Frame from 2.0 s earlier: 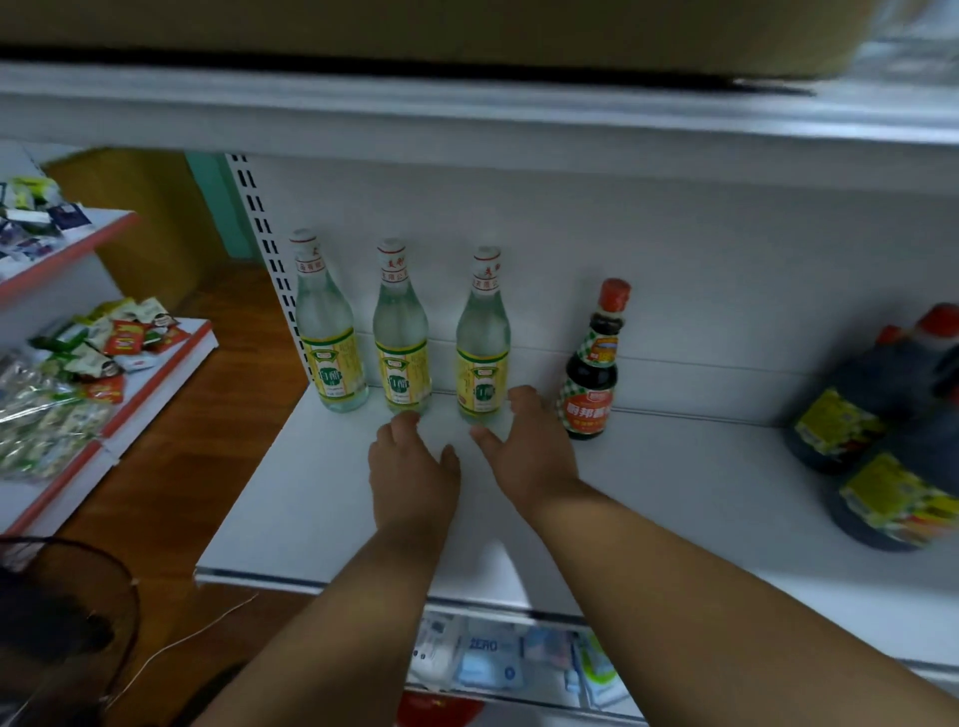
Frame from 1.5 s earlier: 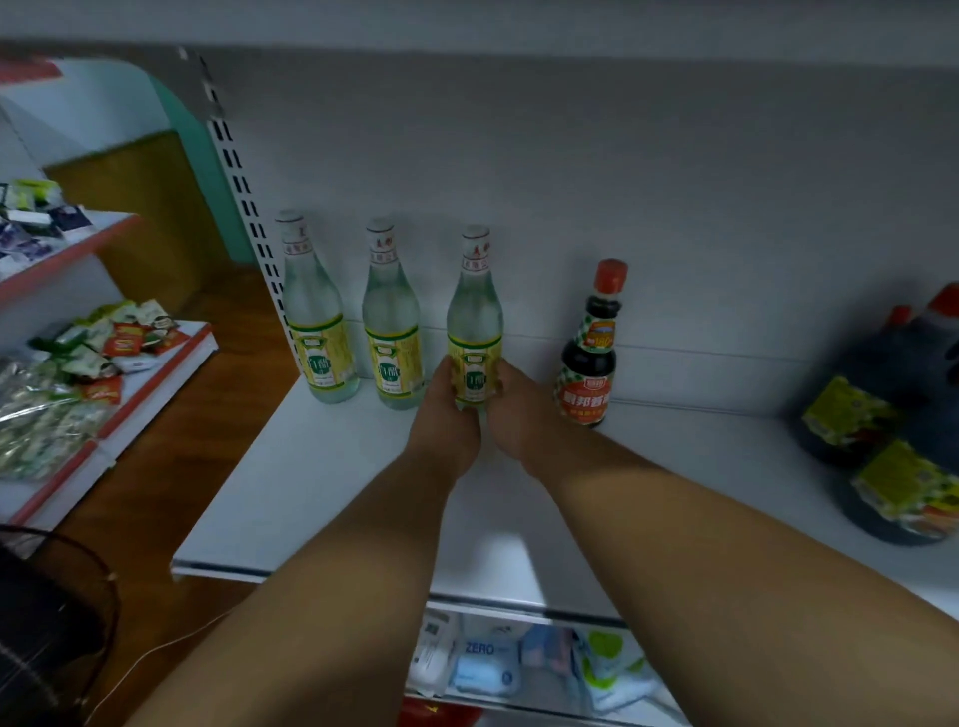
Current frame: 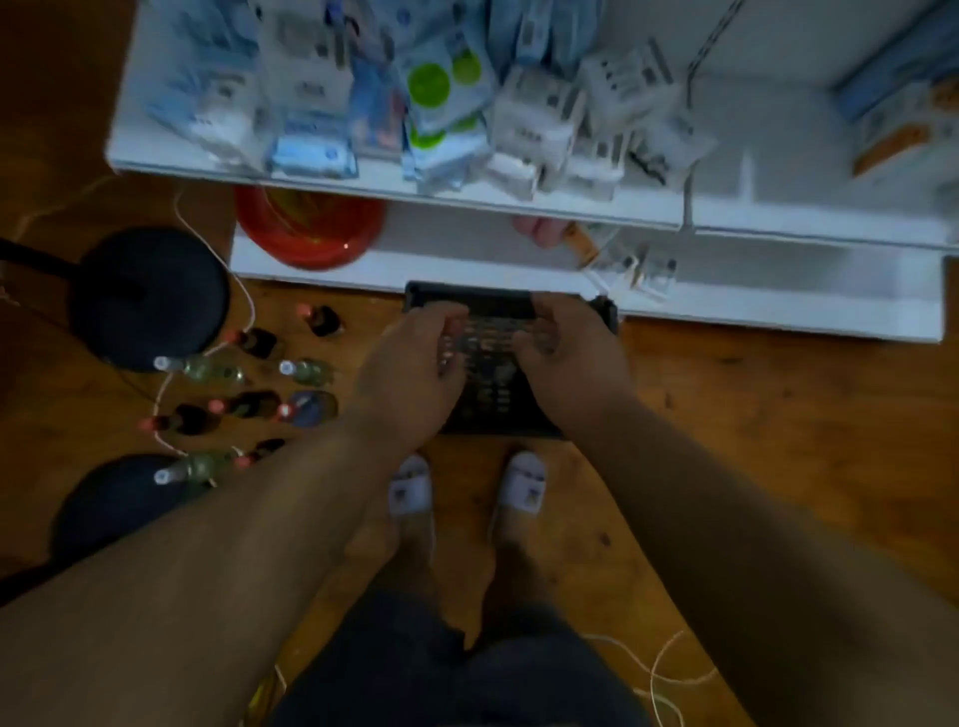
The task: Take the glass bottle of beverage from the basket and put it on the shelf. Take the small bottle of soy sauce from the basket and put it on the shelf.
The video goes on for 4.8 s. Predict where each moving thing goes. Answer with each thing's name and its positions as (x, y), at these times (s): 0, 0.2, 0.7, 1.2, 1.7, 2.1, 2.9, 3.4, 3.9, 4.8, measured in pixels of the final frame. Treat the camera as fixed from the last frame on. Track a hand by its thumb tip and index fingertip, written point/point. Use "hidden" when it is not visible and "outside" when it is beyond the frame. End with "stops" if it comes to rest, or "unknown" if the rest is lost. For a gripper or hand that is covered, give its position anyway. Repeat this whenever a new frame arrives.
small soy sauce bottle with yellow label: hidden hidden (539, 376) (527, 369) (558, 322) hidden hidden hidden hidden hidden
small soy sauce bottle with yellow label: hidden hidden (576, 380) (564, 372) (674, 326) hidden hidden hidden hidden outside
left hand: (459, 360)/(464, 315) (483, 383)/(490, 352) (543, 392)/(529, 354) (533, 372)/(530, 357) (601, 281)/(576, 266) unknown
right hand: (516, 336)/(532, 299) (525, 371)/(538, 349) (569, 385)/(586, 370) (555, 370)/(561, 366) (706, 291)/(710, 290) unknown

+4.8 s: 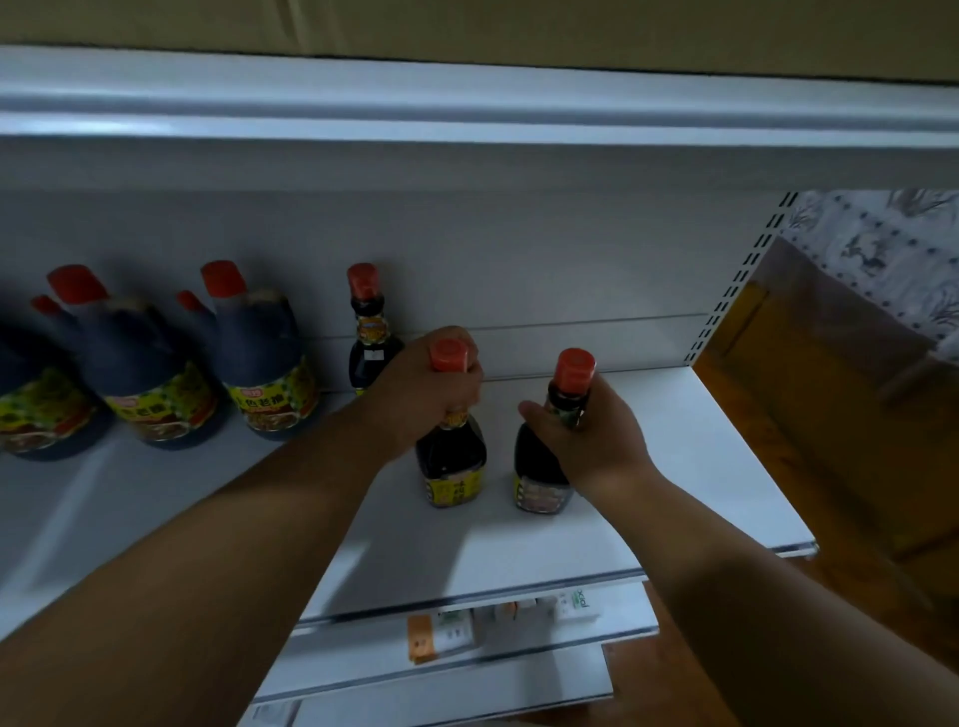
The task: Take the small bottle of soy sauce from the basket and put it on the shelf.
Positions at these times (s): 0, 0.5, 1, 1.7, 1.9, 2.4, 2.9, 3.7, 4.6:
small soy sauce bottle with yellow label: (451, 438) (444, 429) (460, 386) (460, 351) stops
small soy sauce bottle with yellow label: (550, 442) (541, 424) (540, 379) (538, 352) (537, 349) stops
left hand: (476, 399)/(475, 371) (466, 476)/(421, 415) (475, 429)/(424, 399) (484, 398)/(430, 394) (483, 393)/(427, 390) (482, 391)/(425, 388) (480, 432)/(425, 402) outside outside
right hand: (521, 406)/(549, 401) (527, 418)/(541, 381) (517, 413)/(545, 373) (515, 402)/(548, 373) (516, 403)/(551, 373) (510, 394)/(546, 366) (520, 408)/(563, 383) outside outside

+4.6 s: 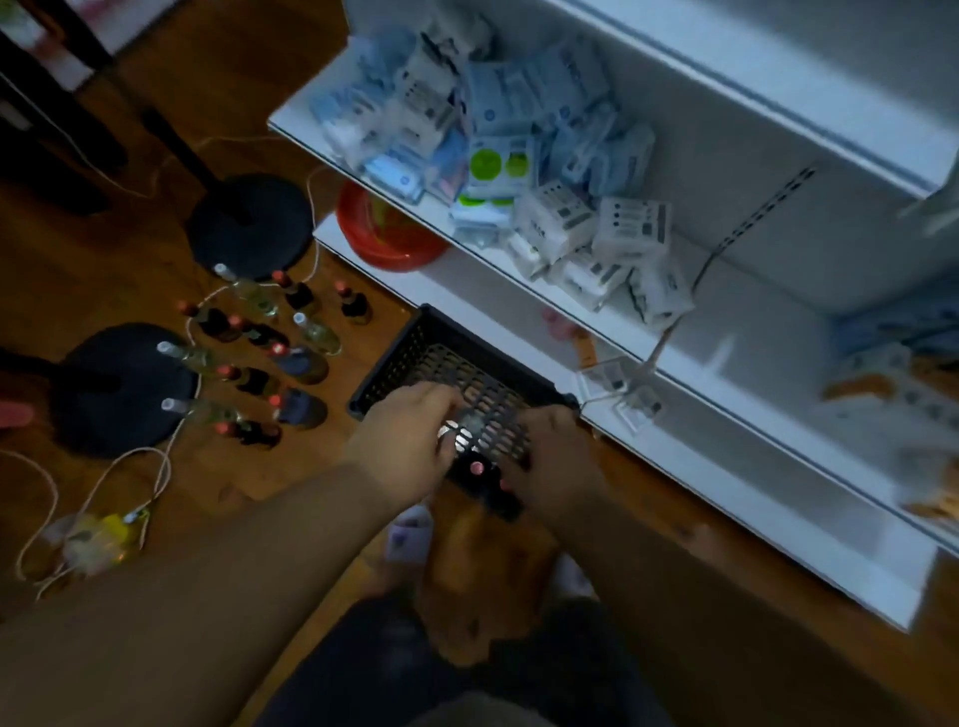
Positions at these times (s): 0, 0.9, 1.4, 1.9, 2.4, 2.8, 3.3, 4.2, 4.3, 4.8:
small soy sauce bottle with yellow label: (477, 469) (479, 463) (465, 431) (428, 431) outside hidden hidden hidden outside outside
small soy sauce bottle with yellow label: hidden (503, 463) (495, 447) (526, 491) outside hidden hidden hidden hidden outside
left hand: (451, 434)/(457, 412) (483, 472)/(485, 444) (474, 430)/(470, 420) (462, 373)/(443, 371) outside unknown
right hand: (501, 458)/(517, 423) (508, 465)/(505, 451) (498, 448)/(507, 439) (614, 365)/(614, 428) unknown

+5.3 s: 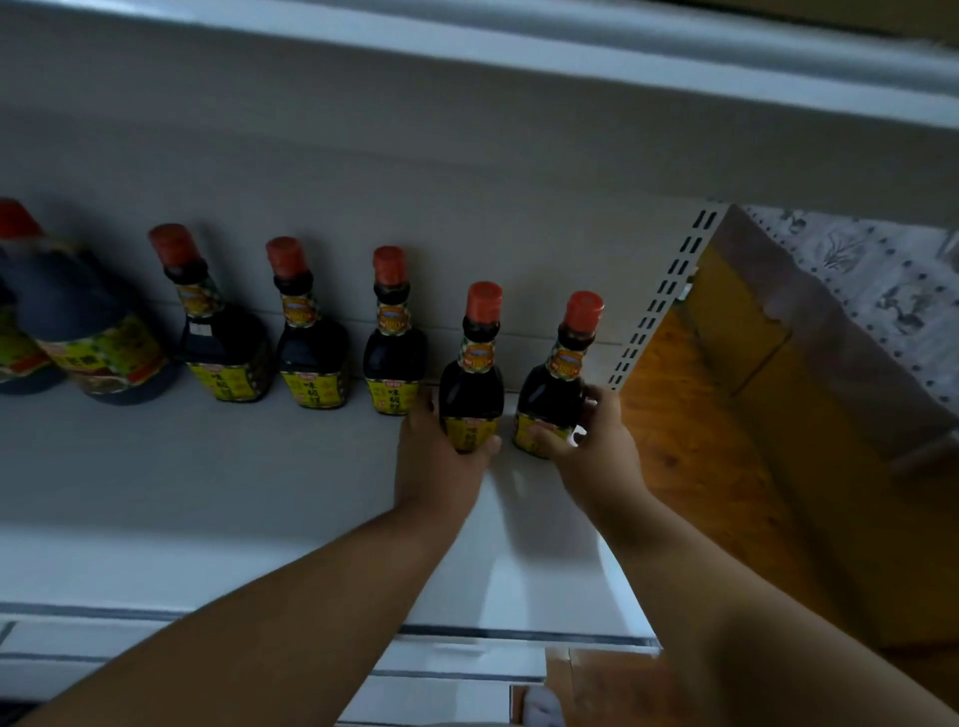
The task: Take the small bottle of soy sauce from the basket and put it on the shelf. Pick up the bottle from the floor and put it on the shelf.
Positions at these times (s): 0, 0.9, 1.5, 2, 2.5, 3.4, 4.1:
small soy sauce bottle with yellow label: (474, 381) (480, 352) (481, 349) (481, 349) (481, 349) hidden hidden
small soy sauce bottle with yellow label: (556, 385) (562, 357) (563, 357) (563, 357) (563, 357) hidden hidden
left hand: (500, 436)/(447, 385) (491, 412)/(433, 370) (490, 409)/(432, 368) (498, 437)/(448, 399) (362, 726)/(309, 672) unknown
right hand: (532, 432)/(571, 387) (534, 406)/(567, 370) (538, 404)/(574, 372) (548, 419)/(585, 402) (424, 622)/(413, 543) unknown

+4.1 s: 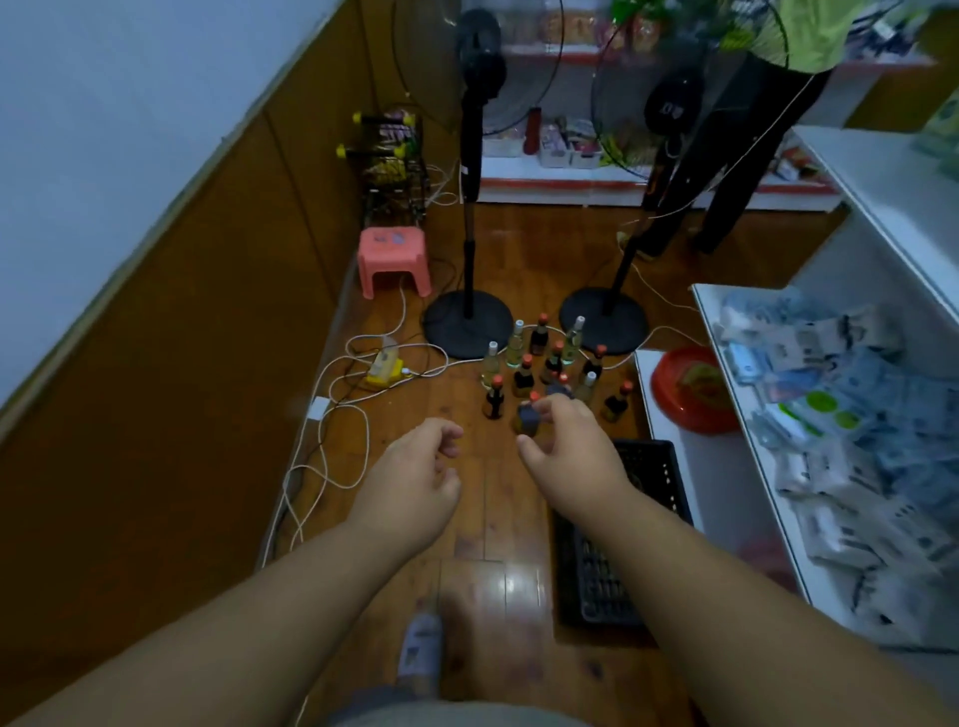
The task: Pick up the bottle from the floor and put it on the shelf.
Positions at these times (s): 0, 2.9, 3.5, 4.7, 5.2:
soy sauce bottle with red and green checkered label: (523, 378) (525, 274) (527, 166) outside outside
soy sauce bottle with red and green checkered label: (553, 364) (557, 270) (593, 171) outside outside
left hand: (457, 462)/(469, 422) (522, 266)/(524, 265) (579, 88)/(557, 106) outside outside
right hand: (517, 426)/(531, 395) (562, 276)/(567, 273) (657, 119)/(654, 136) outside outside

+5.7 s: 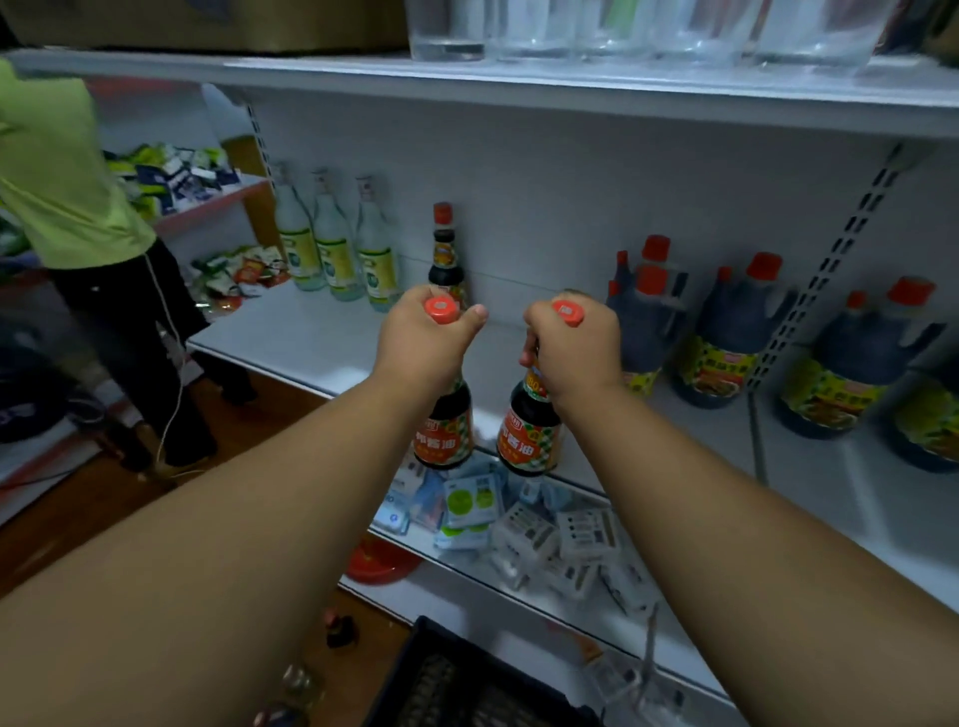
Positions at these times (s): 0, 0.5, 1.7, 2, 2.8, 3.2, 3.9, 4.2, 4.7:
soy sauce bottle with red and green checkered label: (444, 402) (453, 353) (498, 284) (502, 281) (503, 279) (505, 280) (506, 279) (504, 282) (458, 282)
soy sauce bottle with red and green checkered label: (535, 408) (514, 361) (551, 311) (553, 310) (571, 296) (569, 295) (566, 293) (559, 294) (510, 293)
left hand: (483, 300)/(454, 306) (486, 282)/(470, 283) (505, 336)/(481, 306) (509, 334)/(482, 309) (513, 332)/(484, 311) (511, 331)/(484, 305) (510, 332)/(484, 303) (510, 336)/(478, 305) (411, 393)/(409, 354)
right hand: (532, 318)/(537, 338) (517, 289)/(526, 299) (523, 351)/(580, 335) (525, 350)/(572, 340) (541, 339)/(593, 332) (538, 337)/(586, 332) (536, 335)/(580, 339) (525, 336)/(574, 340) (453, 386)/(502, 360)

